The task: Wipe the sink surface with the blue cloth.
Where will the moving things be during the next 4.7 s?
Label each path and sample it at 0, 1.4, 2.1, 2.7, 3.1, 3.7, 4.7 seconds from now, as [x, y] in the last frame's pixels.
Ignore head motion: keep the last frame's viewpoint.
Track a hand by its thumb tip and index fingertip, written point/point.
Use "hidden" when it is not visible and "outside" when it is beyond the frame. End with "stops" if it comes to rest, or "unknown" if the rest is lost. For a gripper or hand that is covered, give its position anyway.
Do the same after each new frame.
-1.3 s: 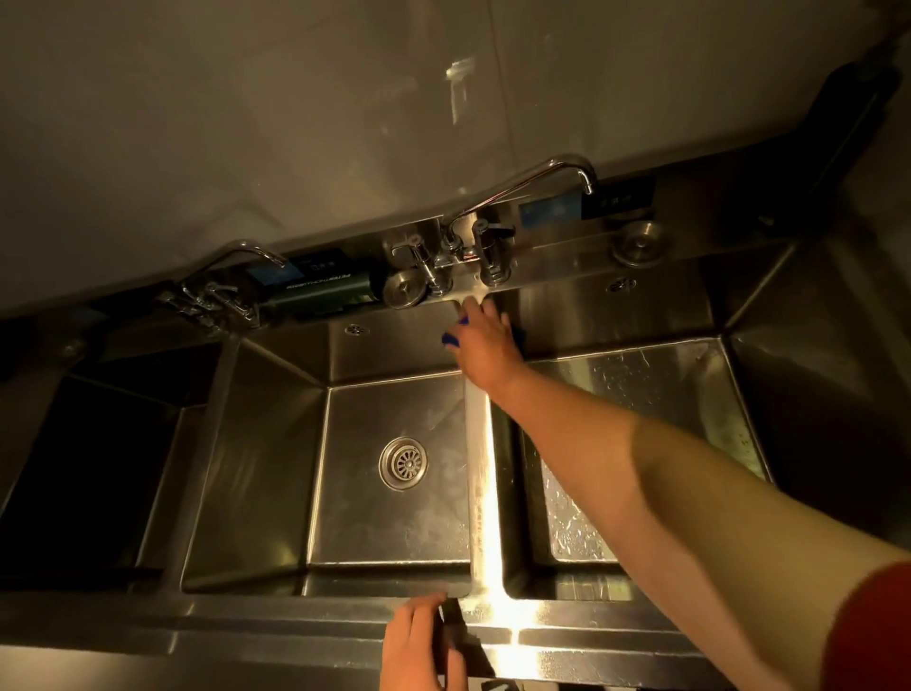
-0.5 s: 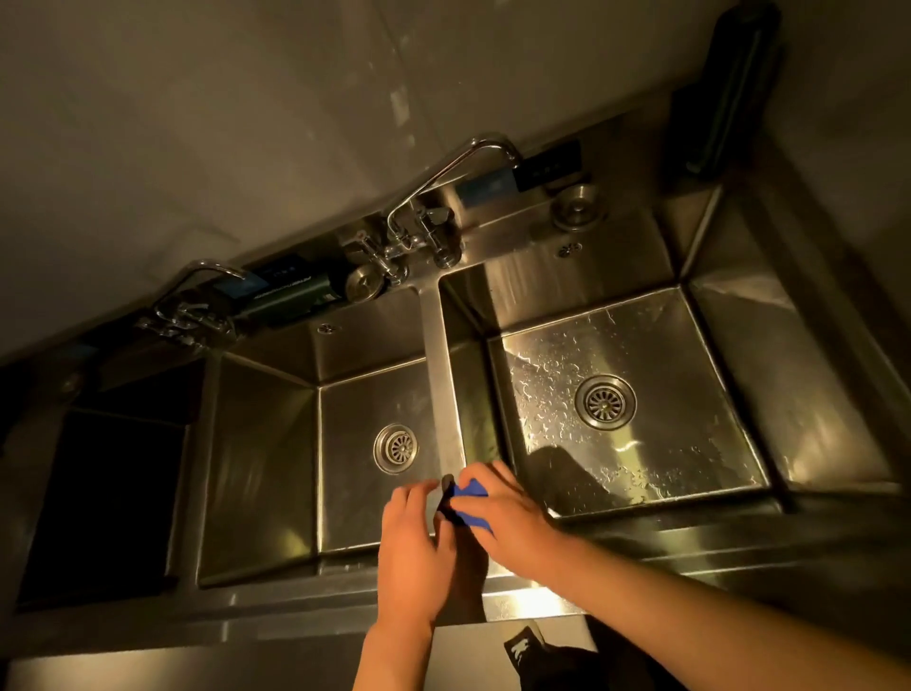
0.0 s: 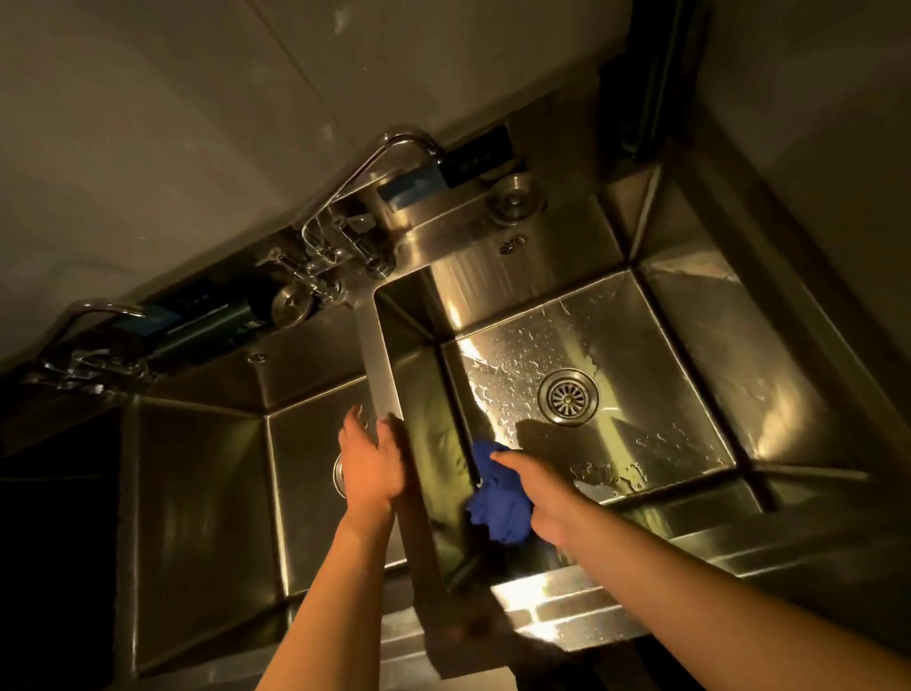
blue cloth: [500, 497] [425, 461] [445, 496] [436, 478] [426, 416] [417, 279] [535, 276]
left hand: [384, 416]/[362, 410] [356, 405]/[381, 425] [356, 405]/[384, 422] [357, 407]/[384, 424] [355, 406]/[380, 429] [380, 384]/[350, 391] [379, 382]/[395, 417]
right hand: [492, 459]/[485, 467] [426, 426]/[421, 434] [460, 448]/[460, 459] [448, 446]/[446, 449] [416, 416]/[420, 417] [423, 306]/[413, 261] [554, 302]/[526, 306]

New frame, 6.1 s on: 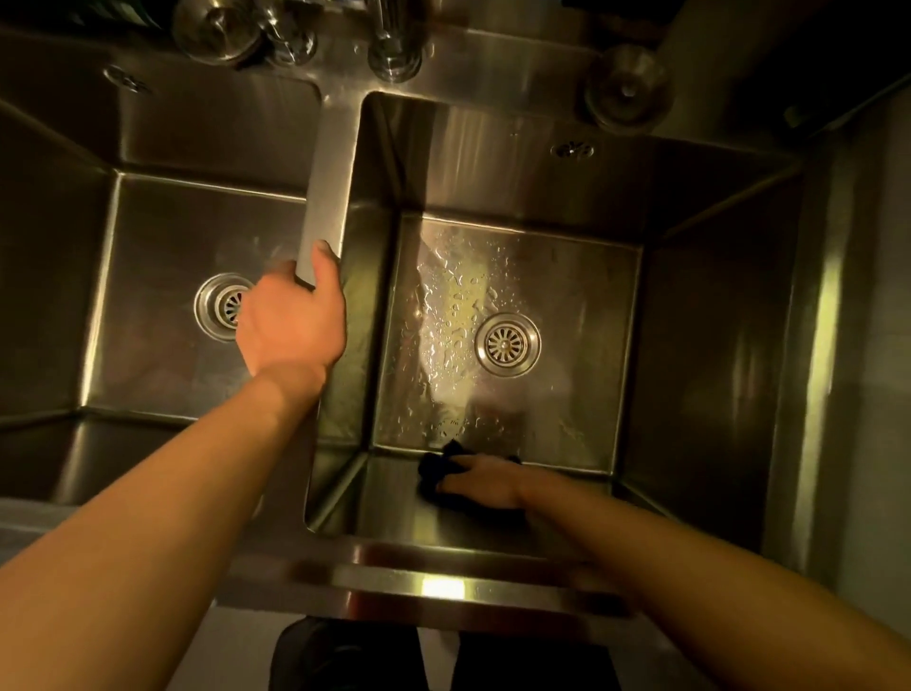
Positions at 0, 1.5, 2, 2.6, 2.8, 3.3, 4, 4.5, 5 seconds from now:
blue cloth: [453, 474] [645, 407] [682, 283] [717, 318] [726, 221] [604, 252] [443, 271] [439, 404] [564, 279]
right hand: [432, 483]/[437, 478] [633, 461]/[631, 428] [657, 349]/[659, 316] [697, 374]/[695, 350] [711, 277]/[708, 250] [595, 266]/[622, 255] [423, 315]/[419, 276] [471, 409]/[431, 401] [558, 312]/[563, 278]

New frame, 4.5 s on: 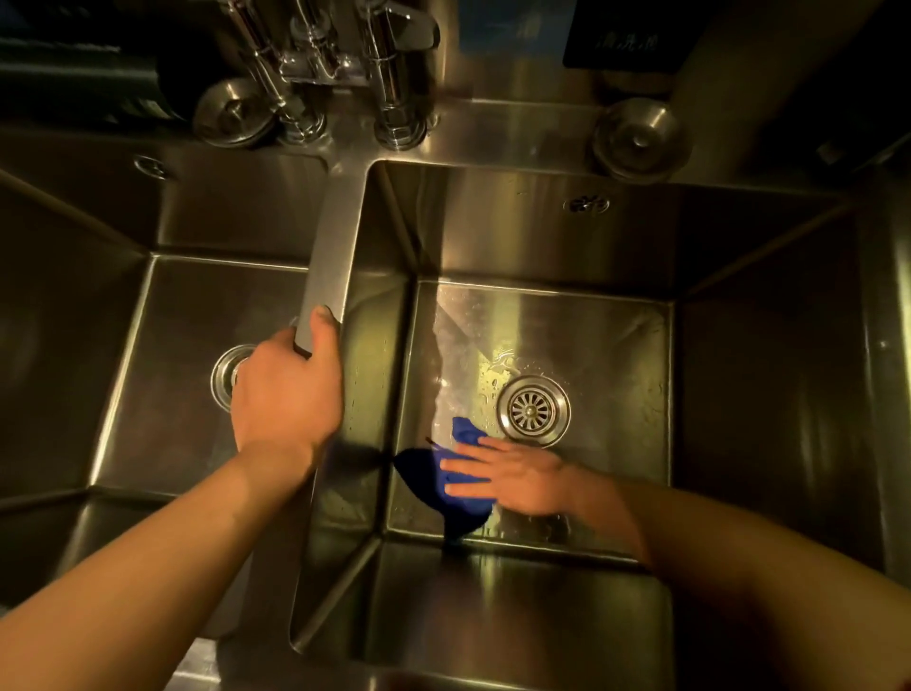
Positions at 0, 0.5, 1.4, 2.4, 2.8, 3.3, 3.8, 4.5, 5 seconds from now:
blue cloth: [458, 479] [590, 337] [453, 405] [458, 471] [455, 352] [482, 343] [446, 383] [581, 426] [486, 317]
left hand: [316, 303]/[321, 335] [317, 304]/[323, 351] [321, 304]/[324, 363] [318, 304]/[326, 347] [319, 303]/[325, 351] [320, 304]/[325, 357] [319, 301]/[326, 363] [320, 302]/[329, 349] [316, 305]/[327, 360]
right hand: [494, 484]/[449, 475] [586, 372]/[589, 335] [469, 424]/[436, 397] [498, 495]/[447, 474] [480, 375]/[468, 337] [446, 413]/[437, 382] [429, 435]/[442, 372] [616, 454]/[618, 395] [454, 351]/[487, 305]

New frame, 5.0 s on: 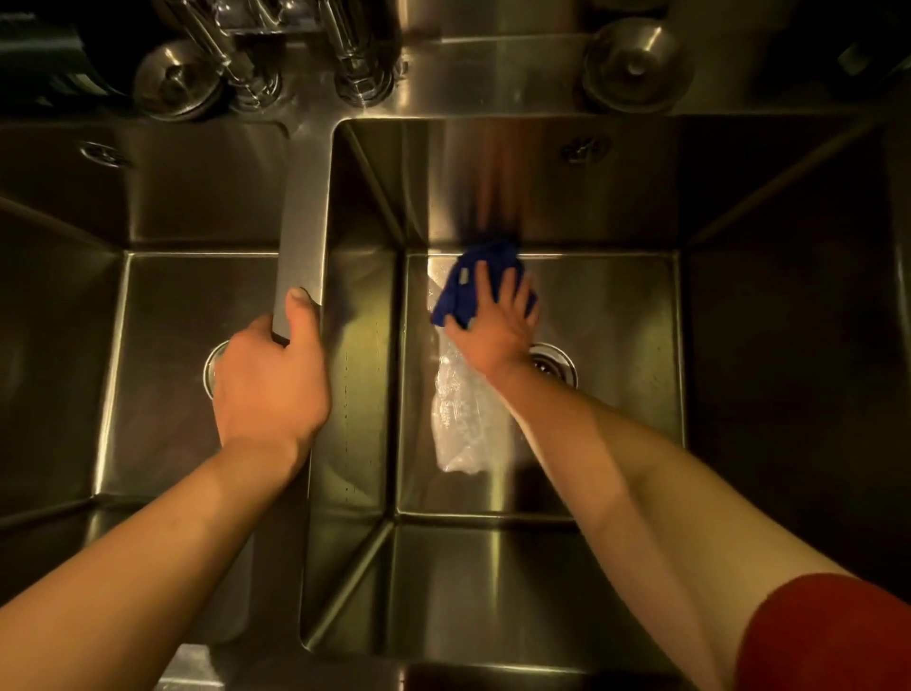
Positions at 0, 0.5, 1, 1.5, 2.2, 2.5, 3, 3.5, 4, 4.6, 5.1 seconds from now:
blue cloth: [481, 286] [509, 476] [577, 294] [479, 480] [471, 282] [494, 474] [553, 286] [521, 484] [549, 293] [551, 448] [512, 398]
left hand: [289, 286]/[311, 346] [293, 285]/[312, 343] [292, 285]/[308, 339] [293, 286]/[305, 340] [289, 285]/[305, 345] [292, 285]/[308, 335] [291, 285]/[311, 339] [290, 286]/[302, 331] stops
right hand: [450, 325]/[481, 275] [544, 506]/[508, 483] [564, 333]/[583, 295] [505, 505]/[476, 488] [475, 327]/[473, 282] [534, 487]/[491, 472] [547, 325]/[560, 278] [557, 503]/[519, 481] [546, 345]/[555, 291] [583, 461]/[553, 441] [514, 418]/[521, 394]

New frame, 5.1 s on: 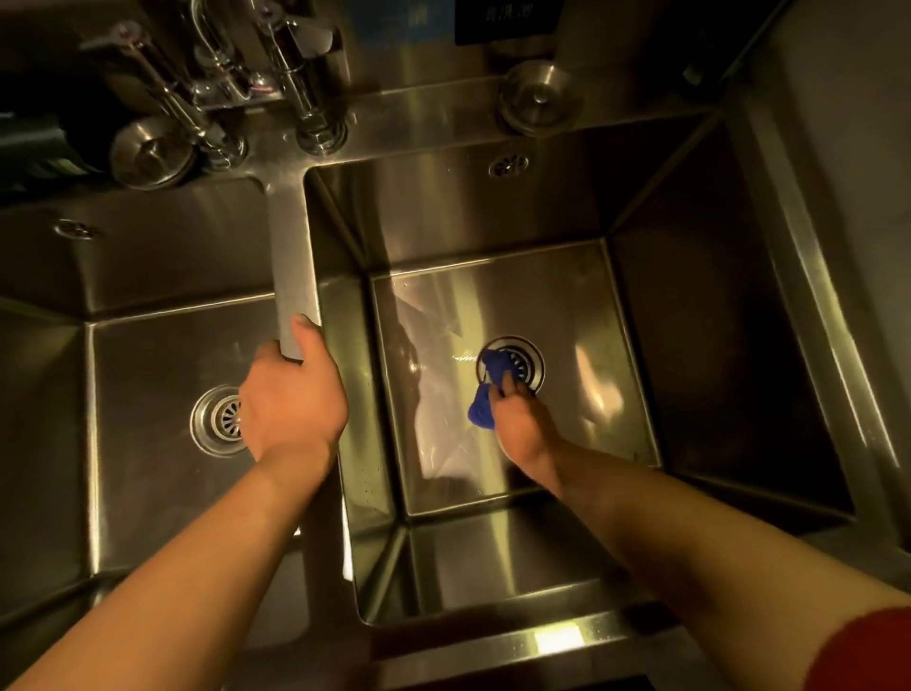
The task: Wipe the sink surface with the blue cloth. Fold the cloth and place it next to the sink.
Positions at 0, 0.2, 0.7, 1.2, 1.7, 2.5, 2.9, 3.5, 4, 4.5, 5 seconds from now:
blue cloth: [491, 388] [484, 394] [479, 475] [540, 503] [383, 646] hidden hidden hidden hidden hidden hidden
left hand: [292, 317]/[303, 352] [293, 319]/[298, 351] [292, 322]/[277, 344] [364, 498]/[321, 447] outside/[118, 587] unknown
right hand: [496, 403]/[498, 382] [489, 405]/[486, 407] [492, 483]/[484, 453] [573, 510]/[532, 470] [496, 663]/[339, 559] unknown

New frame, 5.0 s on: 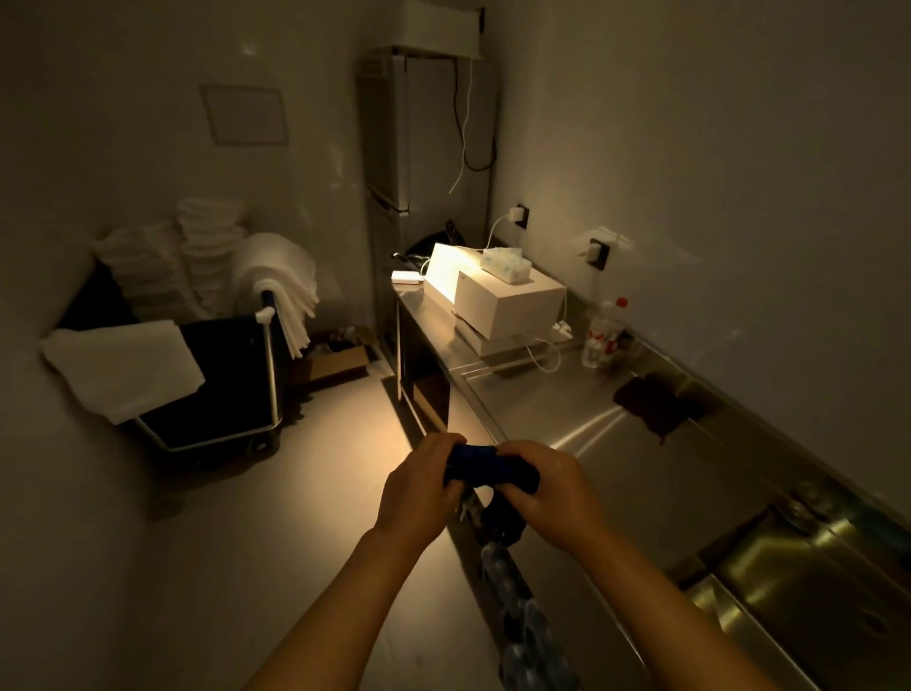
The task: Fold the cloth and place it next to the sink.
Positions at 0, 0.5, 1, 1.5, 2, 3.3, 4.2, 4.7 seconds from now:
blue cloth: [490, 473] [511, 452] [595, 430] [639, 453] [646, 425] [622, 414] [638, 433] [618, 465]
left hand: [463, 476]/[466, 448] [476, 448]/[483, 431] [564, 412]/[574, 411] [606, 403]/[613, 401] [596, 375]/[604, 372] [600, 394]/[606, 393] [572, 420]/[581, 424] [564, 455]/[552, 455]
right hand: [497, 483]/[495, 455] [521, 451]/[519, 435] [620, 431]/[620, 414] [684, 482]/[679, 471] [729, 452]/[738, 455] [662, 431]/[660, 434] [624, 476]/[625, 483] [614, 506]/[614, 518]

